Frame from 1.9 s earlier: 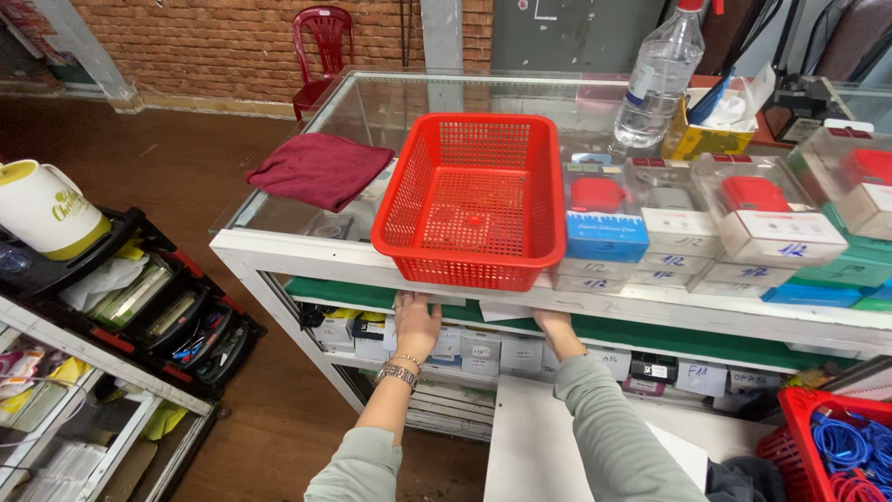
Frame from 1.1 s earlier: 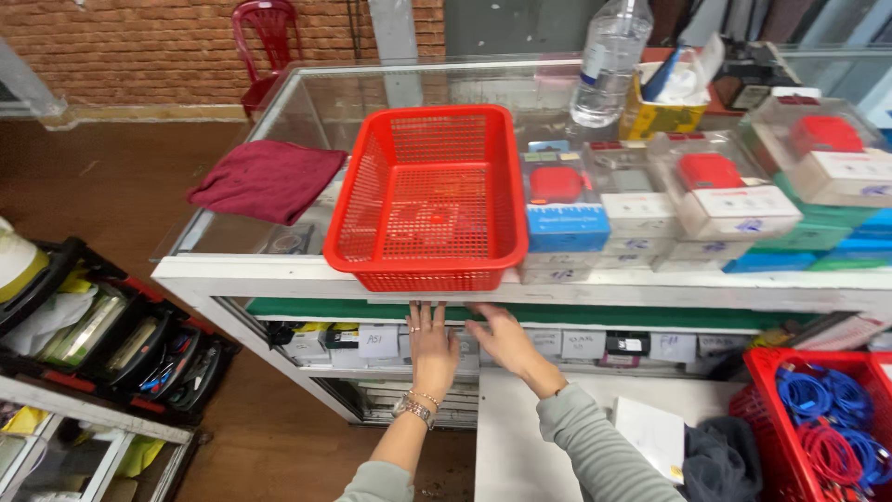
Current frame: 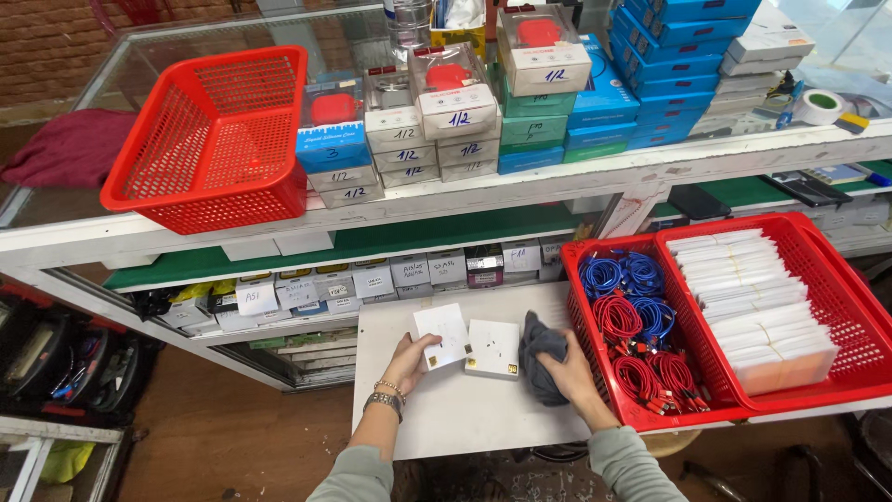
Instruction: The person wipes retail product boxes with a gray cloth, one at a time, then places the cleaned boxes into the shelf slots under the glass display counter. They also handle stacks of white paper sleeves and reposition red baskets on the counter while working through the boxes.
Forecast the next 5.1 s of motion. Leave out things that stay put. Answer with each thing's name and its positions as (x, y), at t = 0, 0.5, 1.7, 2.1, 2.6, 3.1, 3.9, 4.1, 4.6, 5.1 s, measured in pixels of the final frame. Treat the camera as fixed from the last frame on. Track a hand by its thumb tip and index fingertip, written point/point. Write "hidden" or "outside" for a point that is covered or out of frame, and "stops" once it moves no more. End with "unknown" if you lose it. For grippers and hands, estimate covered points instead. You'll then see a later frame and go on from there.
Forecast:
gray cloth: (544, 357) (482, 307) (515, 304) (522, 303) (547, 331) (547, 331) (547, 331) (547, 331) (547, 331) (535, 356)
small white square box: (442, 336) (460, 336) (418, 300) (456, 330) (398, 296) (363, 241) (360, 240) stops
small white square box: (492, 349) (492, 349) (492, 349) (492, 349) (492, 349) (492, 349) (492, 349) (492, 349) (491, 346) (469, 341)
left hand: (444, 328)/(436, 324) (444, 309)/(459, 308) (389, 293)/(410, 282) (433, 315)/(448, 310) (380, 283)/(375, 280) (331, 267)/(316, 237) (337, 286)/(320, 251) (341, 267)/(313, 235) (476, 320)/(473, 318) (463, 321)/(471, 326)
right hand: (535, 354)/(550, 330) (472, 315)/(490, 286) (505, 311)/(511, 284) (523, 292)/(539, 274) (422, 301)/(430, 270) (367, 218)/(384, 201) (371, 245)/(356, 221) (355, 259)/(360, 225) (516, 327)/(524, 313) (510, 372)/(520, 323)

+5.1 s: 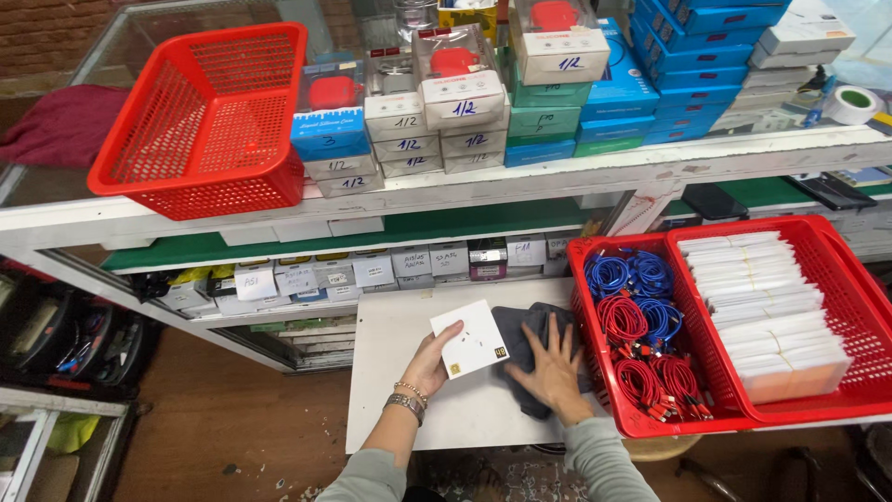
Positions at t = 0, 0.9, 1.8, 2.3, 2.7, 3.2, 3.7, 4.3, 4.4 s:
gray cloth: (537, 354) (515, 294) (461, 342) (510, 348) (548, 333) stops
small white square box: (468, 339) (453, 322) (402, 328) (440, 350) (419, 282) (412, 217) stops
left hand: (463, 317)/(472, 322) (461, 331)/(453, 312) (364, 313)/(389, 305) (417, 327)/(435, 325) (390, 274)/(397, 275) (332, 272)/(352, 270) (361, 273)/(377, 271) (325, 295)/(343, 291) (305, 297)/(322, 293)
right hand: (510, 370)/(523, 319) (515, 281)/(523, 271) (459, 322)/(459, 313) (485, 339)/(502, 310) (442, 287)/(447, 265) (404, 194)/(416, 184) (377, 250)/(385, 233) (351, 292)/(353, 281) (333, 294)/(338, 278)

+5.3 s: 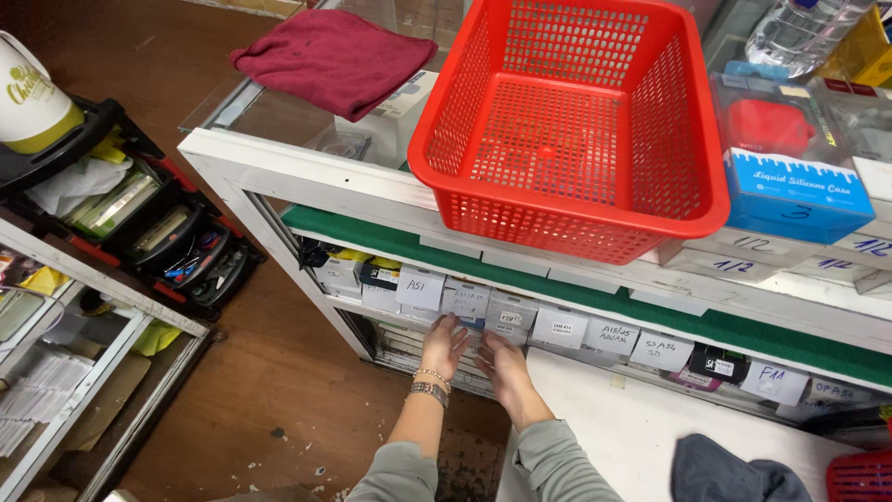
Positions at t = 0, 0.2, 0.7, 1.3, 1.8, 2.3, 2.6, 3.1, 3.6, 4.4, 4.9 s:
yellow and white screen protector box labeled A51: (420, 287) (420, 287) (420, 287) (413, 295) (404, 350) (569, 431) (595, 440) (590, 424) stops
yellow and white screen protector box: hidden hidden hidden hidden hidden (424, 294) (424, 294) (424, 294) (424, 294) (414, 311) (435, 388)
left hand: (455, 299)/(457, 296) (458, 287)/(458, 288) (427, 286)/(425, 292) (400, 292)/(404, 289) (355, 311)/(372, 314) (567, 400)/(528, 372) (611, 464)/(568, 426) (578, 433)/(543, 391) (428, 316)/(417, 319) (388, 319)/(396, 317) (368, 347)/(391, 350)
right hand: (485, 325)/(478, 317) (487, 326)/(482, 318) (456, 330)/(446, 327) (433, 285)/(431, 307) (423, 357)/(414, 361) (591, 448)/(583, 431) (634, 459)/(633, 443) (666, 439)/(664, 429) (475, 357)/(466, 349) (434, 321)/(434, 324) (460, 386)/(448, 378)

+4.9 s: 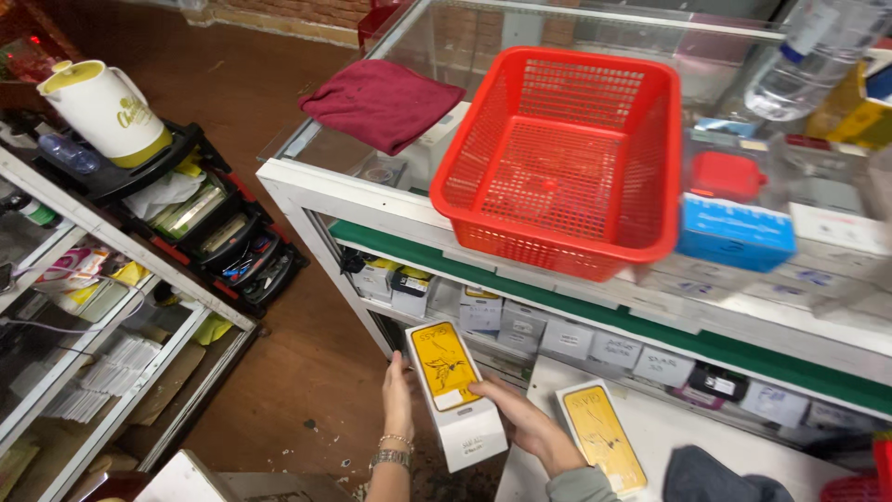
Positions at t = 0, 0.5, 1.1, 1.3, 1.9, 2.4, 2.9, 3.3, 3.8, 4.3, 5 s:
gray cloth: (718, 478) (718, 478) outside (731, 477) (502, 413) (469, 411) (428, 326) (454, 318) (467, 426) (482, 408) (479, 380)
yellow and white screen protector box: (452, 386) (623, 431) (628, 436) (669, 475) (735, 479) stops
left hand: (394, 344)/(414, 349) (645, 421)/(607, 396) (699, 442)/(641, 389) (739, 464)/(683, 416) (517, 372)/(521, 361) (481, 282)/(478, 275) (394, 297)/(396, 289) (409, 311)/(412, 307) (449, 300)/(462, 308) (474, 289)/(461, 291) (471, 287)/(464, 284)
right hand: (472, 384)/(463, 378) (717, 474)/(673, 452) outside outside/(820, 490) (492, 423)/(495, 357) (460, 404)/(464, 365) (428, 298)/(445, 275) (432, 318)/(435, 308) (459, 390)/(463, 365) (487, 378)/(489, 348) (470, 344)/(493, 304)

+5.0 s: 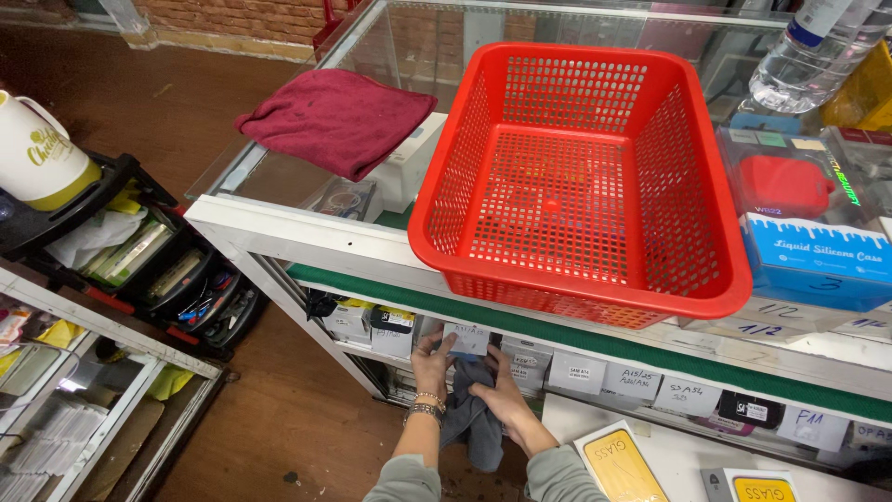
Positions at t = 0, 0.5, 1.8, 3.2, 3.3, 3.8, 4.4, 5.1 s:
gray cloth: (475, 414) (502, 459) outside outside outside outside outside (783, 486)
yellow and white screen protector box labeled A51: (622, 467) (622, 467) (622, 467) (622, 467) (622, 467) (622, 467) (738, 501) outside
yellow and white screen protector box: (467, 339) (457, 365) outside outside outside (666, 498) stops
left hand: (459, 320)/(451, 317) (444, 373)/(440, 374) outside (654, 487)/(611, 466) (655, 486)/(626, 463) outside/(726, 474) outside outside/(705, 501)
right hand: (464, 385)/(485, 335) (495, 434)/(495, 385) outside/(675, 500) outside/(681, 487) outside/(660, 466) outside outside (762, 469)/(784, 454)

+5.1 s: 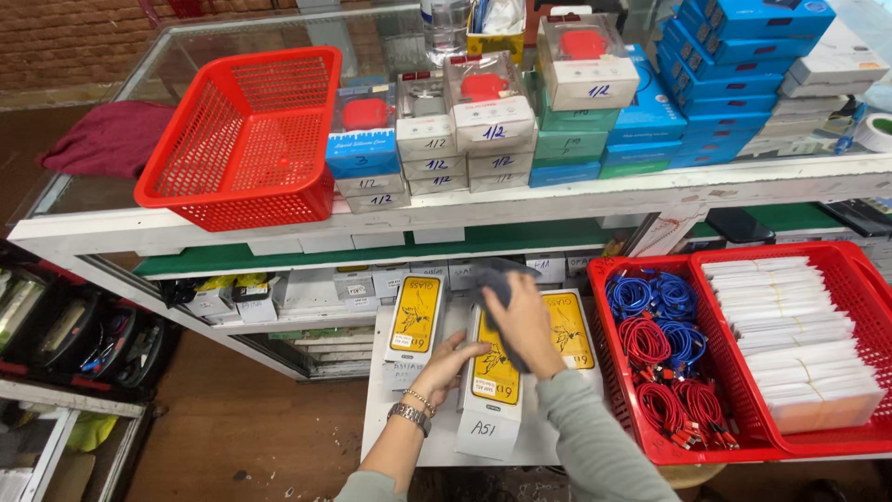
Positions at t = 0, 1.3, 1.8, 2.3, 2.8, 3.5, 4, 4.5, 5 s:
gray cloth: (499, 300) (528, 335) (544, 361) (520, 361) (568, 345) (483, 420) stops
yellow and white screen protector box labeled A51: (493, 374) (485, 358) (490, 349) (475, 330) (484, 333) (507, 278) (488, 296) (480, 308) (508, 369)
stack of white paper sleeves: hidden hidden hidden hidden hidden (519, 389) (561, 375) (579, 366) (549, 323)
left hand: (484, 344)/(476, 332) (490, 318)/(509, 332) (489, 322)/(488, 310) (461, 302)/(491, 308) (459, 300)/(492, 313) (494, 286)/(489, 250) (441, 284)/(482, 278) (448, 284)/(480, 287) (477, 344)/(454, 308)
right hand: (486, 294)/(504, 282) (512, 285)/(524, 265) (529, 326)/(529, 308) (493, 344)/(512, 321) (560, 362)/(558, 304) (531, 350)/(497, 348) (590, 373)/(566, 365) (609, 379)/(589, 368) (593, 340)/(592, 332)

